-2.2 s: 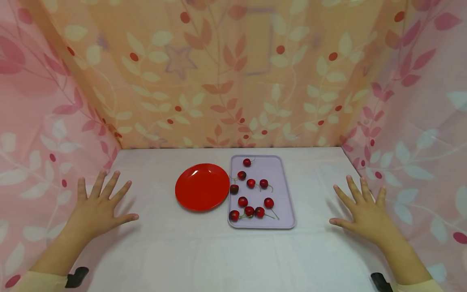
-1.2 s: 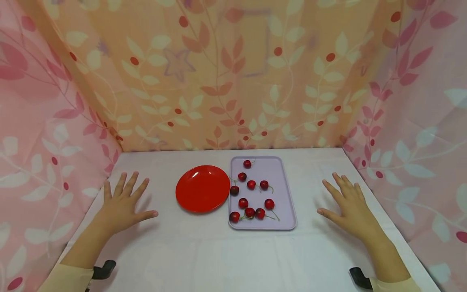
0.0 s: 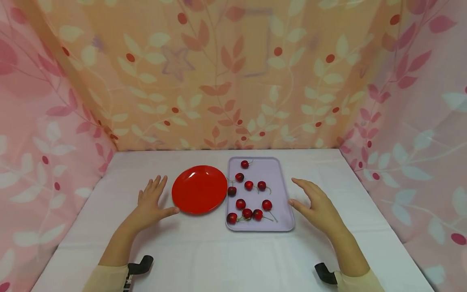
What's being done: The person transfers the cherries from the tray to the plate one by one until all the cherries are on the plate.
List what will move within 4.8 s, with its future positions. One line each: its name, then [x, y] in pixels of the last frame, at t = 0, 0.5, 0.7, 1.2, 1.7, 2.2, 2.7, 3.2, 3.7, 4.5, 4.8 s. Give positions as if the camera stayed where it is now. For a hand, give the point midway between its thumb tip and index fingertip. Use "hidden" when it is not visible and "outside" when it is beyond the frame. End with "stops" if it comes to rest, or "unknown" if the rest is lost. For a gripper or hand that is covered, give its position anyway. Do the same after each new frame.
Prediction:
red cherry: [267, 205] [267, 205] [267, 205] [267, 205] [267, 205] [267, 205] [265, 206] [268, 200] [269, 204] [265, 206] [257, 198]
left hand: [170, 193] [175, 192] [176, 195] [179, 201] stops
right hand: [291, 192] [286, 195] [284, 200] [278, 213] [275, 219] [273, 223] [274, 220] [277, 212] [279, 208] [272, 200] [263, 192]

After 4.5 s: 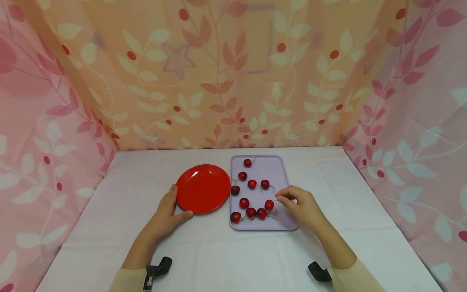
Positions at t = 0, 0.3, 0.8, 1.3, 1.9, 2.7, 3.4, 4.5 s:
red cherry: [269, 205] [262, 197] [240, 189] [221, 184] [205, 182] [194, 187] [187, 191] [189, 194]
right hand: [276, 199] [267, 191] [243, 180] [220, 172] [201, 171] [188, 176] [192, 185] [235, 199]

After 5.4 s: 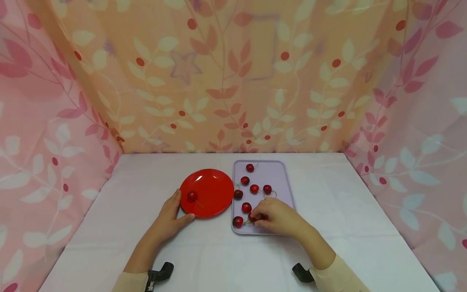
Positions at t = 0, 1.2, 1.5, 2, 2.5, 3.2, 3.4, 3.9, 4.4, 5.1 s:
red cherry: [238, 221] [238, 221] [239, 222] [241, 221] [242, 212] [248, 184] [238, 177] [222, 176] [208, 177] [197, 185]
right hand: [253, 224] [251, 226] [250, 224] [249, 220] [254, 211] [257, 183] [248, 175] [227, 172] [213, 172] [198, 181]

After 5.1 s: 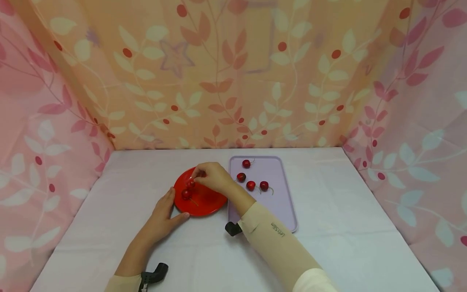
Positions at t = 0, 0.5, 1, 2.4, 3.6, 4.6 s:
right hand: [192, 180] [192, 184] [194, 181] [234, 204] [235, 216] [241, 211]

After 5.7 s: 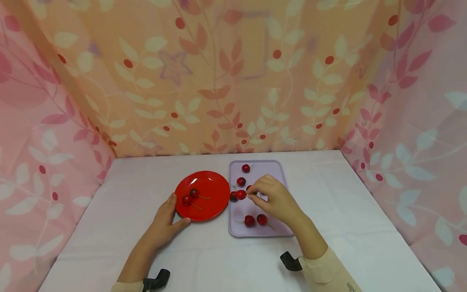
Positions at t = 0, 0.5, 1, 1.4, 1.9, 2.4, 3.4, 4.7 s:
red cherry: [241, 195] [239, 200] [235, 206] [237, 202] [232, 198] [218, 193] [205, 200] [199, 205]
right hand: [248, 197] [247, 195] [242, 199] [244, 196] [239, 193] [224, 189] [208, 198] [209, 197]

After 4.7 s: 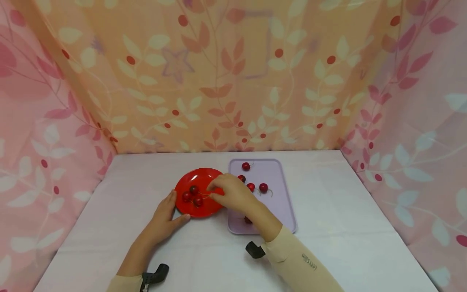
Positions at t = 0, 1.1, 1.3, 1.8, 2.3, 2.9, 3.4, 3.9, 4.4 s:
red cherry: [248, 220] [248, 220] [248, 220] hidden hidden [245, 218] [244, 215] [245, 211] [245, 207]
right hand: [209, 194] [243, 197] [244, 196] [234, 214] [234, 220] [239, 215] [242, 212] [243, 207] [244, 203]

